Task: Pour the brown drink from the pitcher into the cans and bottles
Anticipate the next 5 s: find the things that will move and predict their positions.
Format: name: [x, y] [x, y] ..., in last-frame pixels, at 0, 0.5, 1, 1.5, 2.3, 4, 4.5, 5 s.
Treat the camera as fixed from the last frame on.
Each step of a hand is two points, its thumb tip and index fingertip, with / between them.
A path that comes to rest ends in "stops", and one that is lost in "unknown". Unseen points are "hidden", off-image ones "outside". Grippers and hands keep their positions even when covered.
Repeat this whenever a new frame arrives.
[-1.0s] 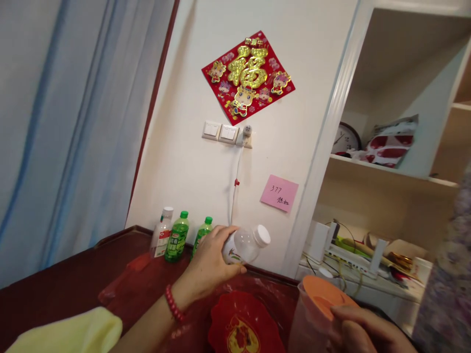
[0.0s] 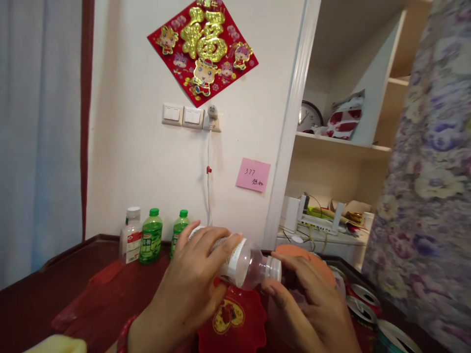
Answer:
clear plastic bottle with white cartoon label: [230, 258] [225, 257] [226, 254] [228, 253] [228, 252] [233, 263] [237, 286] [236, 284]
white bottle cap: [274, 272] [270, 271] [266, 270] [265, 265] [268, 264] hidden hidden hidden
left hand: [214, 268]/[245, 240] [204, 267]/[240, 239] [210, 262]/[239, 238] [211, 261]/[238, 237] [214, 261]/[238, 236] [241, 273]/[235, 248] [243, 298]/[239, 267] [241, 293]/[238, 265]

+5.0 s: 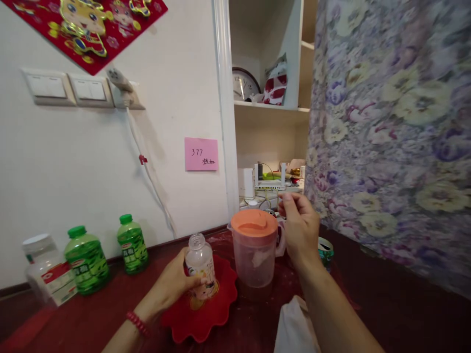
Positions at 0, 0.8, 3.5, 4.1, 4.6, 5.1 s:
clear pitcher with orange lid: [255, 253] [257, 249] hidden [239, 237] [238, 236] [234, 235]
left hand: [205, 275]/[201, 251] [205, 278]/[201, 253] [212, 292]/[203, 262] stops
right hand: [283, 193]/[277, 200] [285, 220]/[276, 231] unknown

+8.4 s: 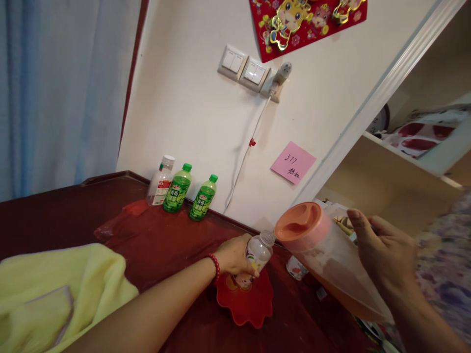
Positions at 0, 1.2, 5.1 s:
right hand: [349, 210]/[352, 230] [352, 209]/[355, 233] [359, 205]/[367, 234]

